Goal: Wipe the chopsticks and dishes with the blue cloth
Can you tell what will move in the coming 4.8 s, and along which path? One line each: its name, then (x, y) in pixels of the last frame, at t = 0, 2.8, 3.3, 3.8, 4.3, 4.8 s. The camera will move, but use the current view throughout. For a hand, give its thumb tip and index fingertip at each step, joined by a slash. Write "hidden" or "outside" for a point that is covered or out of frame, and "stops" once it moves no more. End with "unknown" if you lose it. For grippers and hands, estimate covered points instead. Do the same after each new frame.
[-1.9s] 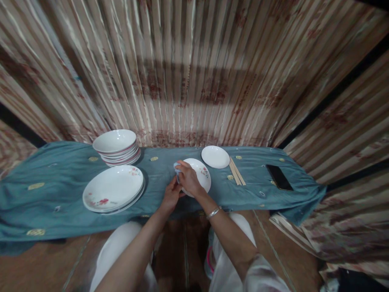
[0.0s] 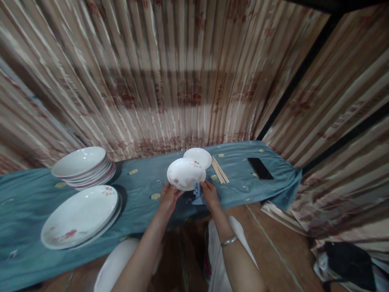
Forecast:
blue cloth: (198, 194) (176, 188) (153, 205) (123, 229) (116, 230) (111, 231)
white floral plate: (187, 174) (198, 158) stops
left hand: (179, 183)/(176, 179) (171, 177)/(168, 172) (70, 223)/(48, 214) (63, 235)/(46, 233) (62, 236)/(44, 236) (62, 240)/(46, 235)
right hand: (201, 182)/(198, 186) (176, 177)/(174, 176) unknown

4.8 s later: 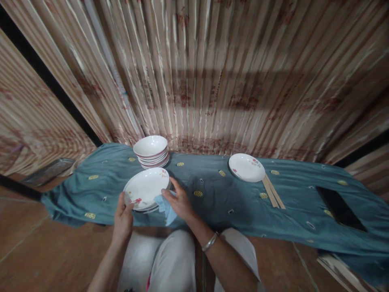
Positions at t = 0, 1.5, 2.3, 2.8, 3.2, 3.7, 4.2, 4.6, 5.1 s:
blue cloth: (167, 208) (227, 197) (217, 184) (207, 193) (203, 180) (213, 176) (215, 196) (208, 184) (220, 193)
white floral plate: (146, 188) (203, 176) (208, 184) (210, 184) (216, 188) stops
left hand: (134, 200)/(124, 191) (202, 190)/(200, 189) (206, 195)/(197, 181) (204, 190)/(194, 179) (208, 193)/(197, 180) stops
right hand: (163, 191)/(167, 177) (223, 179)/(223, 172) (220, 190)/(219, 194) (212, 198)/(208, 197) (205, 184)/(201, 175) (216, 178)/(212, 175) (217, 199)/(214, 196) (208, 190)/(204, 181) (222, 202)/(217, 201)

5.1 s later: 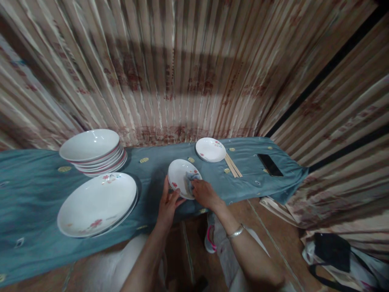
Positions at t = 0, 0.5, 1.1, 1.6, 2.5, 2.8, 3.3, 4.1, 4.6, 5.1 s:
blue cloth: (191, 182) (181, 190) (174, 166) (192, 171) (199, 182) (198, 184) (197, 187) (184, 198) (176, 188) (174, 182)
left hand: (180, 188)/(166, 176) (180, 186)/(167, 175) (177, 187)/(167, 176) (179, 187)/(167, 176) (178, 187)/(167, 176) (178, 187)/(167, 176) (172, 184)/(167, 176) stops
right hand: (194, 189)/(190, 189) (187, 193)/(177, 192) (179, 167)/(174, 160) (196, 172)/(194, 169) (202, 188)/(200, 187) (201, 189)/(198, 186) (200, 193)/(195, 191) (187, 199)/(182, 199) (178, 190)/(170, 186) (175, 184)/(170, 176)

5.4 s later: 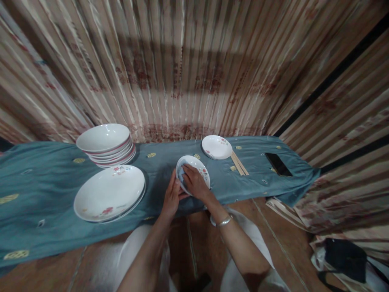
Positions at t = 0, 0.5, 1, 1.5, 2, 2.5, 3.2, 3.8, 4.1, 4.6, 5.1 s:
blue cloth: (181, 173) (189, 173) (195, 179) (190, 184) (183, 182) (178, 170) (184, 162) (192, 163) (196, 166) (199, 169) (203, 175)
right hand: (183, 175)/(179, 167) (191, 176)/(188, 167) (196, 183)/(192, 176) (193, 190)/(188, 186) (186, 186)/(179, 178) (181, 173)/(174, 165) (187, 163)/(182, 157) (195, 165)/(192, 160) (198, 166)/(195, 162) (201, 170)/(197, 165) (205, 177)/(201, 173)

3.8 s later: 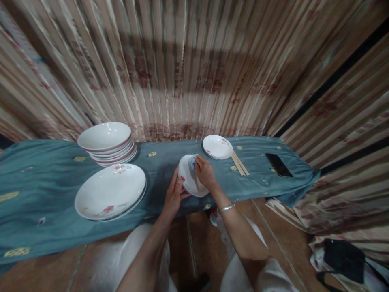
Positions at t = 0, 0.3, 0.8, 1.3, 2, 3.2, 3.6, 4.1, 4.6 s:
blue cloth: (193, 162) (197, 166) (200, 169) (203, 175) (204, 191) (183, 177) (182, 179) (197, 155) (197, 153)
white floral plate: (194, 175) (194, 175) (193, 176) (194, 175) (195, 175) hidden (195, 177) (197, 178) (189, 163)
right hand: (196, 164)/(193, 159) (199, 166)/(195, 161) (201, 169)/(198, 165) (206, 177)/(202, 172) (207, 197)/(203, 186) (184, 181)/(180, 172) (190, 185)/(182, 181) (200, 158)/(194, 152) (199, 162)/(197, 146)

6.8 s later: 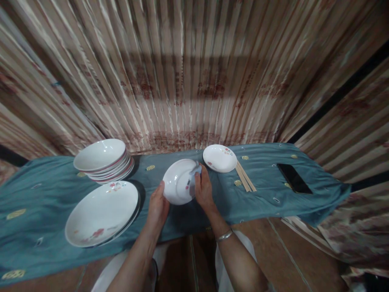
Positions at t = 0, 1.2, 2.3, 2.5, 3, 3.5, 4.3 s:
blue cloth: (194, 175) (189, 177) (189, 187) (188, 191) (181, 200) (178, 199) (173, 194)
left hand: (165, 179)/(169, 179) (160, 184)/(165, 178) stops
right hand: (198, 174)/(198, 164) (190, 181)/(192, 170) (189, 195)/(192, 181) (188, 201)/(191, 185) (184, 213)/(183, 194) (181, 216)/(178, 198) (178, 213)/(170, 201)

